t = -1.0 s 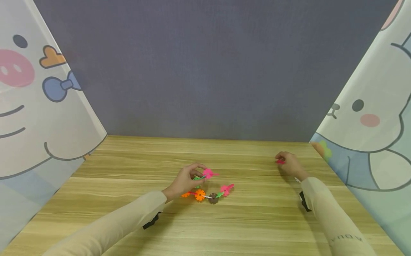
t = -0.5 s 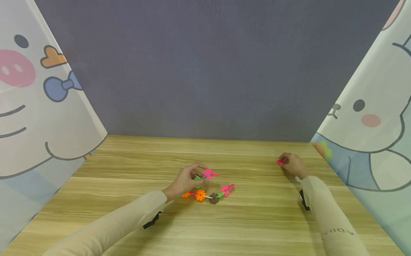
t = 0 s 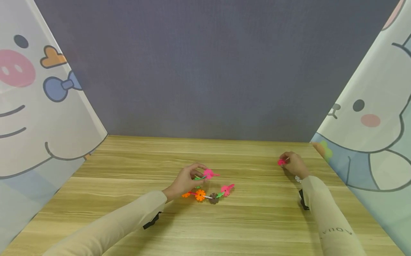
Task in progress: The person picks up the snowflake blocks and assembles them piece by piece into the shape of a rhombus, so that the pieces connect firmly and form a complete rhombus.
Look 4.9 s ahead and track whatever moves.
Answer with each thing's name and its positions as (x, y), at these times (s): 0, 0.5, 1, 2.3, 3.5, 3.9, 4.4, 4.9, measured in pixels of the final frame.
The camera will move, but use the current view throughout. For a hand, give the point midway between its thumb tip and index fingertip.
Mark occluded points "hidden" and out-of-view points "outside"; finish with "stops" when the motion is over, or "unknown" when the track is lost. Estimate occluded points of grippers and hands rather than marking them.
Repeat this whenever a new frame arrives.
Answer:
pink snowflake block: (281, 163) (283, 163) (270, 163) (228, 176) (224, 177) (222, 176) stops
right hand: (284, 165) (289, 163) (275, 162) (230, 177) (225, 177) (224, 177) (223, 177) (226, 176)

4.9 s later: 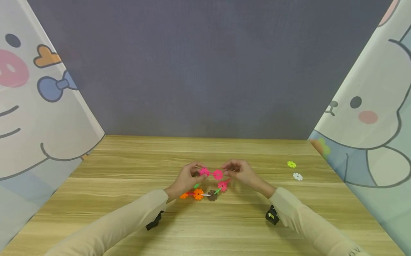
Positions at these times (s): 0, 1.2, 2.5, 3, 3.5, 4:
white snowflake block: (297, 176) hidden (297, 176) (298, 177) (295, 175) (281, 172)
right hand: (223, 174) (275, 173) (300, 179) (302, 178) (300, 175) (285, 173)

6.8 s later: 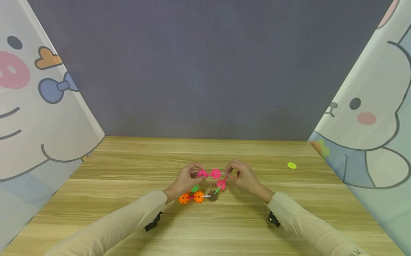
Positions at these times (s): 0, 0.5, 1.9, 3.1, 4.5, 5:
left hand: (203, 178) (207, 177) (212, 177) (210, 178) stops
right hand: (226, 177) (225, 177) (221, 176) (232, 174) (290, 169) (295, 168)

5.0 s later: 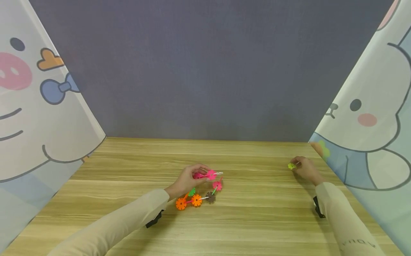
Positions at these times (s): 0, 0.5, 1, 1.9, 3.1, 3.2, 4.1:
yellow snowflake block: (292, 166) (292, 166) (293, 166) (278, 168) (235, 175) (233, 174) (227, 176)
right hand: (296, 169) (296, 169) (296, 170) (281, 168) (237, 175) (235, 175) (228, 176)

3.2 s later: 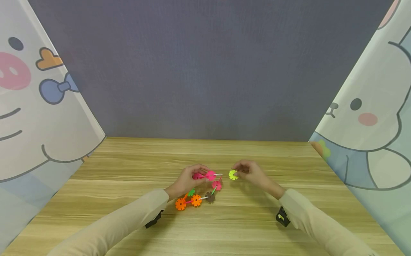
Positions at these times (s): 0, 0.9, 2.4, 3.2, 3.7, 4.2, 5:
yellow snowflake block: (233, 174) (227, 176) (225, 174) (224, 172) (223, 171) (222, 168) (220, 165)
right hand: (234, 175) (227, 176) (225, 176) (223, 182) (220, 182) (220, 180) (220, 177)

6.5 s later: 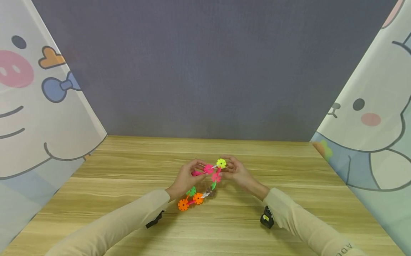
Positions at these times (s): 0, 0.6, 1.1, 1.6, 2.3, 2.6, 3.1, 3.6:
multicolored snowflake block assembly: (202, 185) (203, 186) (202, 186) (203, 185) (203, 177) (205, 175) (209, 170) (210, 170)
pink snowflake block: (209, 169) (209, 170) (209, 170) (209, 170) (205, 162) (204, 160) stops
white snowflake block: (215, 166) (215, 167) (215, 168) (215, 168) (209, 157) (208, 155) stops
yellow snowflake block: (221, 164) (221, 164) (222, 164) (221, 164) (215, 152) (213, 150) stops
left hand: (207, 173) (207, 174) (207, 174) (207, 174) (203, 164) stops

